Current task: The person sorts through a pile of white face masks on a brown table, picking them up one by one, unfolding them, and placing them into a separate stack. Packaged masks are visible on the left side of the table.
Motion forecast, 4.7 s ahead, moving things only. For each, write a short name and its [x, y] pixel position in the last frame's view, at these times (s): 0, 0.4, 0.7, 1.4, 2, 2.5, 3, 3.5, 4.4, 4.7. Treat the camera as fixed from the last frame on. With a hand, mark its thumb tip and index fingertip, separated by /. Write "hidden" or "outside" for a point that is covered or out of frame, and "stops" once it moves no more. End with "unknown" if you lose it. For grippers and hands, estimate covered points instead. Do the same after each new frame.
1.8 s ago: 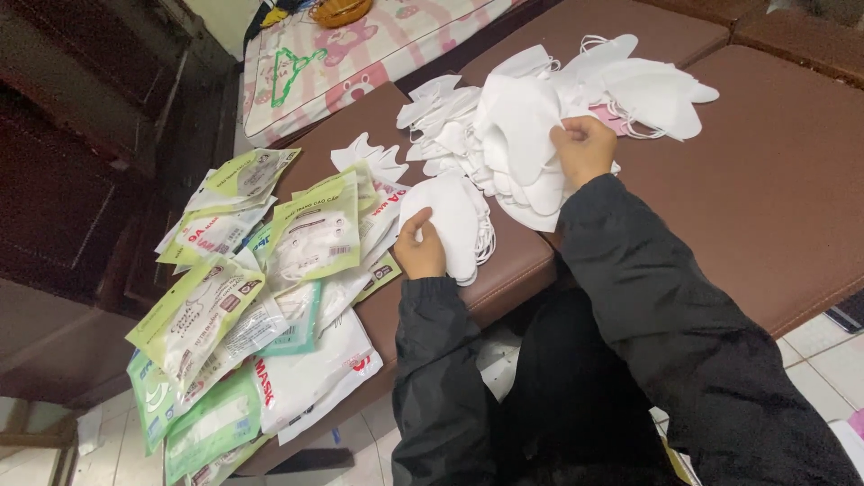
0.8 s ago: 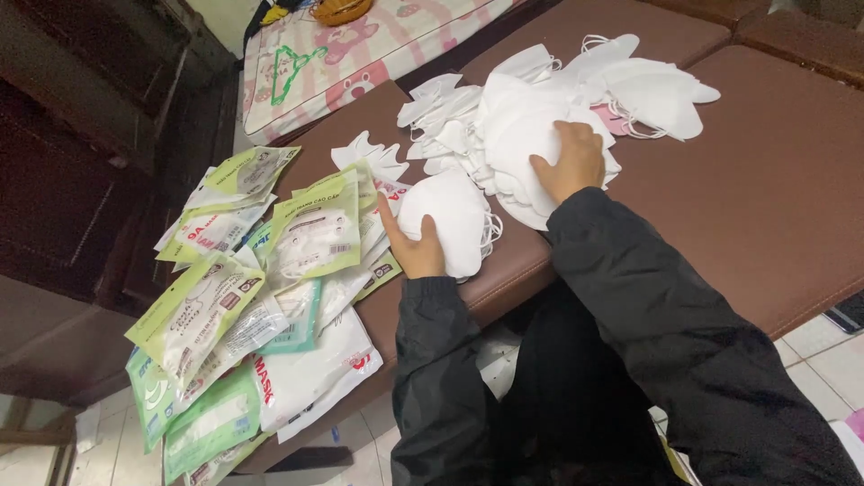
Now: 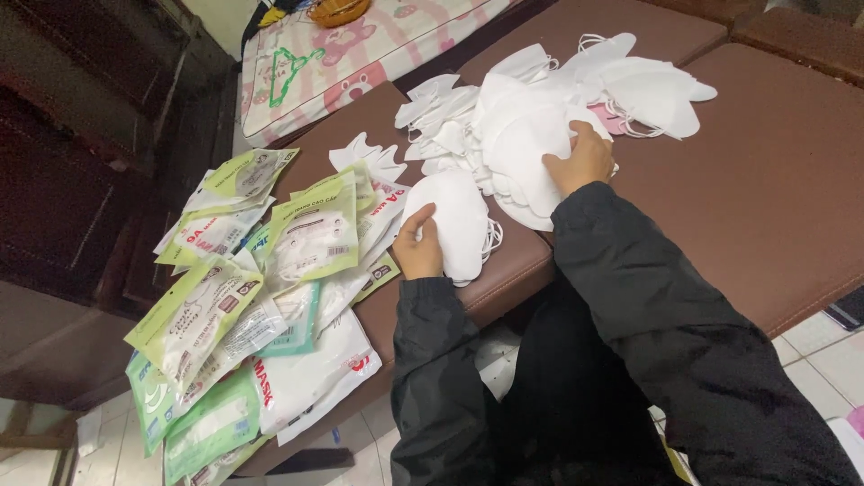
white face mask: [529, 149] [509, 150] [449, 208] [435, 216] [435, 216] [434, 216] [434, 216] [435, 217] hidden hidden
white face mask: hidden hidden hidden [525, 149] [525, 149] [525, 149] [525, 149] [520, 151] [446, 199] [427, 223]
left hand: [429, 222]/[432, 207] [429, 209]/[428, 206] [429, 206]/[424, 209] [409, 211]/[404, 214] [409, 212]/[407, 214] [410, 212]/[407, 214] [409, 211]/[407, 214] [410, 210]/[407, 212] [409, 202]/[411, 205] [401, 213]/[395, 220]
right hand: [549, 157]/[573, 127] [533, 131]/[542, 126] [467, 183]/[470, 182] [542, 161]/[569, 123] [553, 157]/[561, 141] [560, 146]/[562, 143] [520, 169]/[551, 130] [546, 159]/[550, 151] [477, 181]/[477, 176] [495, 168]/[493, 159]

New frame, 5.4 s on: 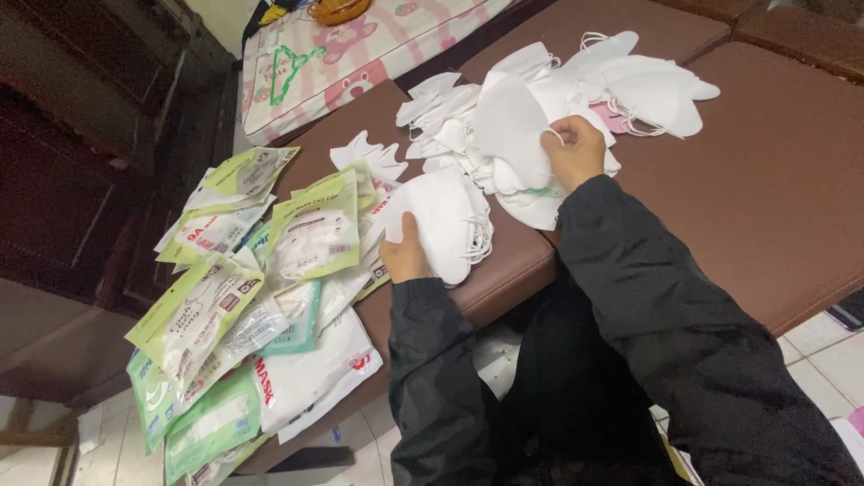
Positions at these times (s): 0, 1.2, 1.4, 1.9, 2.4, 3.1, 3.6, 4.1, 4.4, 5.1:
stack of white face masks: [440, 224] [379, 221] [383, 222] [422, 225] [452, 222] [441, 227] [451, 242] [453, 240] [442, 229] [437, 230]
white face mask: [514, 132] [373, 217] [377, 218] [416, 222] [446, 219] [437, 222] hidden hidden hidden hidden
bunch of white face masks: hidden [458, 213] [450, 203] [525, 126] [526, 134] hidden hidden hidden hidden hidden
white face mask: hidden hidden hidden hidden [530, 134] [487, 148] [448, 204] [447, 212] [437, 218] [431, 218]
left hand: [407, 211]/[398, 217] [350, 223]/[342, 229] [354, 223]/[345, 227] [390, 215]/[379, 220] [427, 214]/[422, 207] [421, 222]/[367, 204] [429, 215]/[372, 200] [421, 212]/[426, 219] [413, 211]/[414, 211] [408, 215]/[408, 219]
right hand: [547, 136]/[551, 130] [444, 222]/[481, 180] [443, 232]/[466, 180] [540, 140]/[570, 102] [534, 150]/[559, 113] [509, 133]/[514, 124] [457, 176]/[468, 175] [456, 188]/[461, 184] [496, 150]/[498, 142] [555, 151]/[553, 149]

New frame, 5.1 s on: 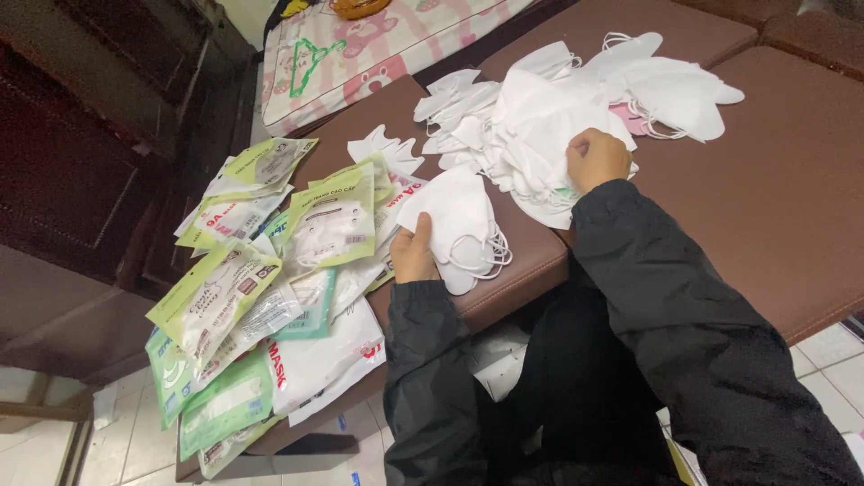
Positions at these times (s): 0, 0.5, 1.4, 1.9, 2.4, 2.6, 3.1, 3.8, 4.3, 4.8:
white face mask: [556, 138] [559, 142] [558, 142] [563, 140] [507, 153] [454, 192] [446, 212] stops
left hand: [424, 210]/[424, 213] [414, 218]/[413, 219] [412, 219]/[412, 220] [412, 222]/[412, 224] [412, 218]/[407, 219] [419, 219]/[362, 195] [429, 214]/[432, 223] [414, 224]/[410, 221] stops
right hand: [574, 151]/[572, 149] [567, 155]/[577, 134] [558, 160]/[567, 135] [569, 154]/[570, 132] [522, 153]/[518, 131] [475, 190]/[473, 169] [457, 219]/[451, 204] [556, 163]/[565, 134] [564, 154]/[589, 114] [565, 153]/[600, 106]

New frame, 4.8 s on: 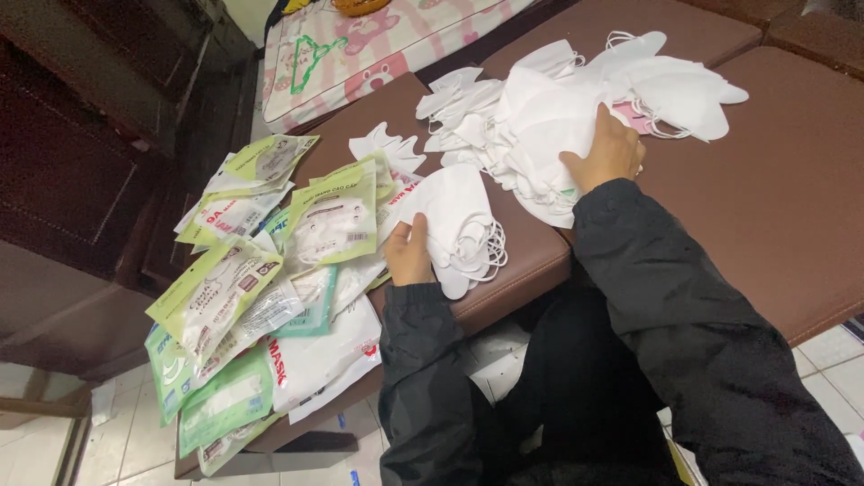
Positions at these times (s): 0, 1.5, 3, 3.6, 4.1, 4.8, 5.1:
stack of white face masks: [451, 227] [453, 228] [454, 229] [461, 240] [457, 229] [458, 229] [462, 240]
white face mask: [556, 146] [448, 213] [449, 213] hidden hidden hidden hidden
white face mask: hidden [550, 155] [543, 159] [470, 197] [454, 213] [455, 213] hidden
white face mask: hidden hidden hidden hidden [550, 153] [550, 142] [485, 189]
right hand: [567, 153]/[603, 106] [553, 161]/[587, 116] [576, 127]/[575, 125] [497, 157]/[496, 151] [560, 160]/[578, 126] [561, 121]/[571, 113] [488, 169]/[499, 161]

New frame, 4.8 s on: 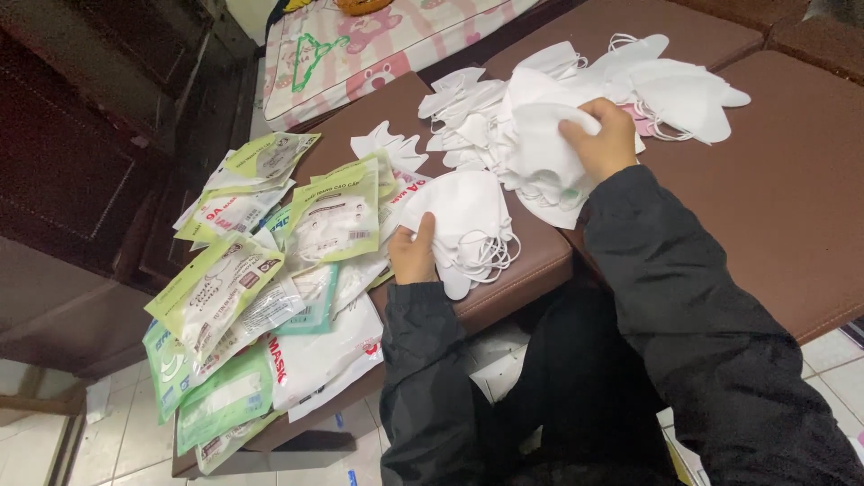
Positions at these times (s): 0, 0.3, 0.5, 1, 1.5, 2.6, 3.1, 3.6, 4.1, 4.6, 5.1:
stack of white face masks: [459, 229] [463, 241] [463, 237] [459, 230] [459, 230] [459, 228] [405, 208] [403, 214] [410, 215] [445, 225] [443, 221]
white face mask: [552, 143] [488, 190] [456, 215] [453, 215] [453, 215] hidden hidden hidden hidden hidden hidden
white face mask: hidden hidden hidden [551, 161] [548, 152] [452, 212] [401, 201] [397, 207] [403, 209] [437, 218] [436, 215]
bunch of white face masks: hidden hidden hidden hidden hidden hidden [469, 247] [459, 250] [473, 148] [483, 126] [483, 126]
white face mask: hidden hidden hidden hidden hidden hidden hidden hidden hidden [556, 150] [523, 147]
left hand: [424, 215]/[419, 217] [418, 219]/[417, 223] [440, 210]/[431, 213] [426, 215]/[419, 215] [426, 212]/[418, 213] [432, 212]/[414, 207] [379, 219]/[367, 218] [379, 226]/[315, 219] [385, 224]/[316, 221] [414, 225]/[418, 209] [418, 212]/[418, 206]
right hand: [564, 123]/[573, 115] [491, 169]/[501, 161] [463, 194]/[474, 189] [563, 168]/[588, 124] [575, 132]/[584, 126] [483, 183]/[501, 159] [484, 195]/[505, 173] [447, 245]/[471, 179] [501, 155]/[538, 121] [565, 157]/[596, 122] [556, 118]/[560, 110]

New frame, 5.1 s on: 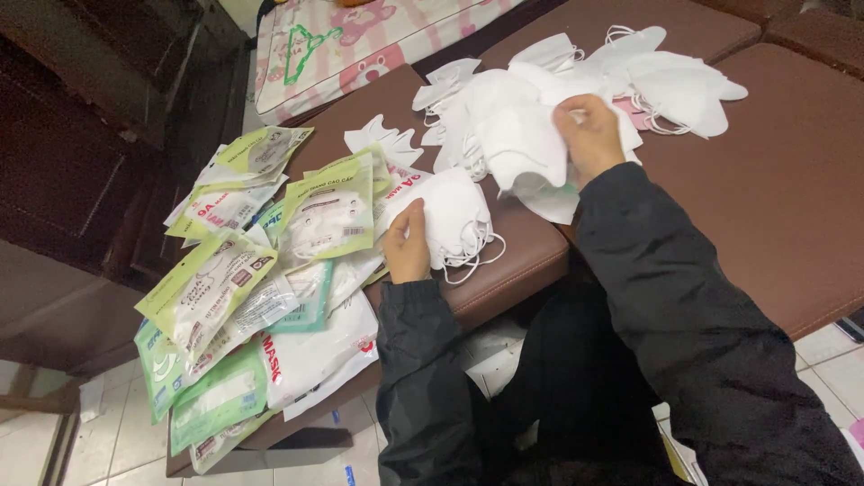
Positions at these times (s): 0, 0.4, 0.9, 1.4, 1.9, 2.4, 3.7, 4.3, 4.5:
stack of white face masks: [443, 217] [453, 231] [450, 226] [452, 225] [458, 233] [442, 218] [478, 213] stops
white face mask: [522, 142] [446, 219] [445, 217] [446, 215] hidden hidden hidden hidden hidden
white face mask: hidden hidden [547, 149] [524, 161] [440, 161] [433, 207] hidden hidden hidden
left hand: [417, 208]/[418, 201] [434, 209]/[424, 204] [432, 221]/[437, 210] [429, 221]/[428, 206] [388, 199]/[427, 203] [414, 212]/[408, 206] [488, 235]/[428, 190] [466, 229]/[427, 196] [485, 241]/[435, 189]
right hand: [556, 112]/[560, 104] [467, 183]/[469, 175] [556, 141]/[560, 125] [520, 135]/[536, 112] [498, 162]/[472, 138] [490, 191]/[476, 172] [485, 222]/[482, 203] [511, 239]/[500, 208] [490, 231]/[483, 210]

